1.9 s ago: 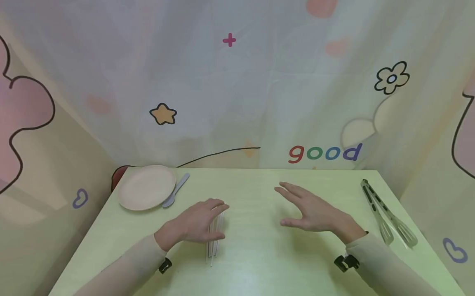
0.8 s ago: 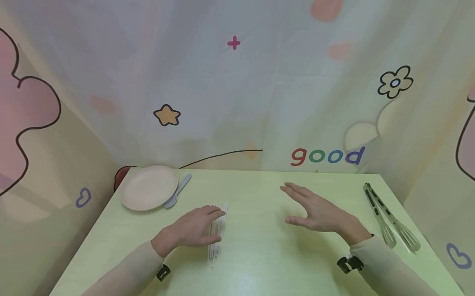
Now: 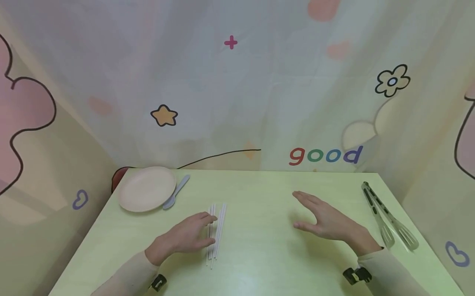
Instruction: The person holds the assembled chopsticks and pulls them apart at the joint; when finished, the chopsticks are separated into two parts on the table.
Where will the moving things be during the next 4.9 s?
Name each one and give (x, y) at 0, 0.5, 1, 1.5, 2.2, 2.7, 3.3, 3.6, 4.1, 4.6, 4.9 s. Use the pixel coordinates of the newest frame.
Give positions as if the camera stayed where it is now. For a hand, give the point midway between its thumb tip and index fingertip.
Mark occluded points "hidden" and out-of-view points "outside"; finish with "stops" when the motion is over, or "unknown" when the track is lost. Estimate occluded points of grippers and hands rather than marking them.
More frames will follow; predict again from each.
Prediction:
white chopstick thin tip half: hidden (207, 251) (207, 251) (207, 251) (207, 251) (206, 251) (203, 251) (203, 250) (201, 248) (199, 247) (193, 246)
left hand: (220, 224) (219, 226) (217, 225) (214, 228) (212, 229) (214, 230) (212, 230) (211, 231) (207, 231) (204, 233) (200, 234)
right hand: (293, 204) (295, 208) (298, 212) (296, 214) (297, 218) (299, 219) (298, 223) (299, 222) (300, 224) (303, 227) (304, 229)

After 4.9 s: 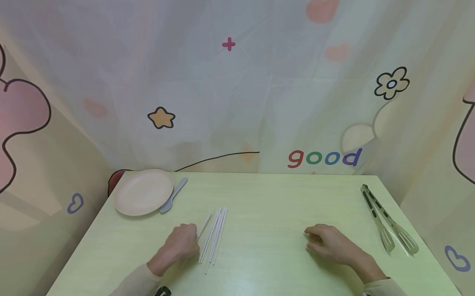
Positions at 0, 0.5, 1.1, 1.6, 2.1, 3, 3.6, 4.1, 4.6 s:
white chopstick thin tip half: (190, 251) (188, 241) (200, 227) (206, 224) (211, 223) (221, 224) (225, 225) (228, 226) (231, 225)
white chopstick thick handle half: (204, 226) (211, 219) (227, 211) (235, 213) (241, 219) (251, 225) (255, 226) (259, 227) (260, 227)
left hand: (197, 238) (201, 229) (215, 217) (222, 217) (227, 217) (236, 219) (239, 220) (242, 221) (243, 220)
right hand: (303, 233) (302, 234) (300, 230) (299, 225) (293, 221) (276, 217) (269, 220) (265, 222) (262, 223)

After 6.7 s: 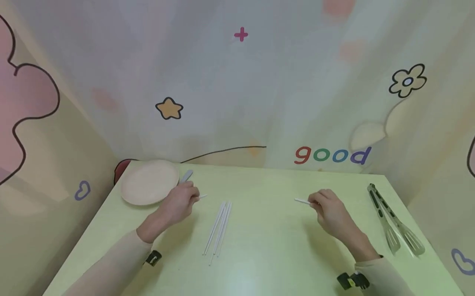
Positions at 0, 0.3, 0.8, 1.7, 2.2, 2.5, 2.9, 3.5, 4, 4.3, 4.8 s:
white chopstick thin tip half: hidden (203, 202) (202, 207) (211, 207) (219, 207) (224, 209) (231, 210) (239, 212) (244, 215) (246, 216) (247, 220)
white chopstick thick handle half: hidden (301, 207) (306, 216) (306, 221) (307, 227) (308, 229) (308, 232) (307, 236) (306, 239) stops

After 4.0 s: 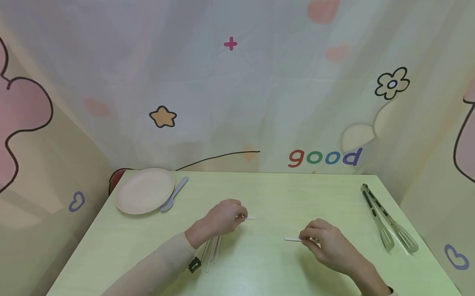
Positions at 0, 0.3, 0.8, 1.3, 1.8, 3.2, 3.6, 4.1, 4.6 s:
white chopstick thin tip half: (240, 219) (242, 220) (243, 224) (243, 225) (244, 226) (244, 230) stops
white chopstick thick handle half: (301, 240) (301, 241) (301, 242) (300, 244) (300, 246) (301, 251) stops
left hand: (247, 214) (249, 215) (249, 219) (250, 220) (251, 219) (250, 225) stops
right hand: (299, 235) (298, 236) (299, 237) (297, 239) (297, 241) (298, 246) stops

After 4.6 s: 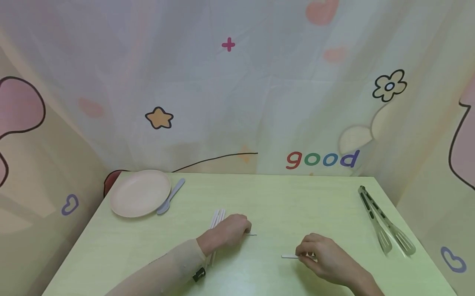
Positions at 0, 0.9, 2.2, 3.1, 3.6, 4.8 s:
white chopstick thick handle half: (298, 257) (296, 257) (296, 257) (296, 260) (297, 263) (298, 269)
left hand: (248, 228) (246, 225) (216, 216) (211, 230) (211, 235) (209, 238)

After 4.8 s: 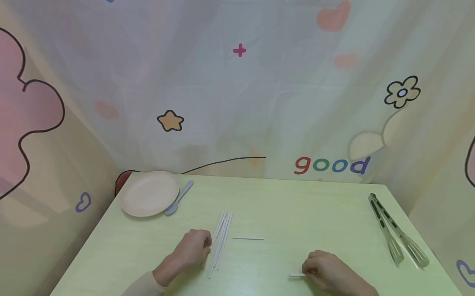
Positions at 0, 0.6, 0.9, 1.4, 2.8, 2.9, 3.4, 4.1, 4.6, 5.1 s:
white full-length chopstick: (213, 240) (207, 241) (206, 241) (206, 241) (200, 241) (199, 240) (200, 233) (208, 222) (216, 216) (226, 211)
left hand: (216, 240) (206, 242) (205, 243) (205, 243) (199, 239) (199, 238) (200, 231) (206, 220) (214, 214) (223, 209)
right hand: (302, 266) (303, 267) (303, 268) (303, 268) (303, 262) (302, 261) (303, 253) (301, 240) (297, 230) (292, 219)

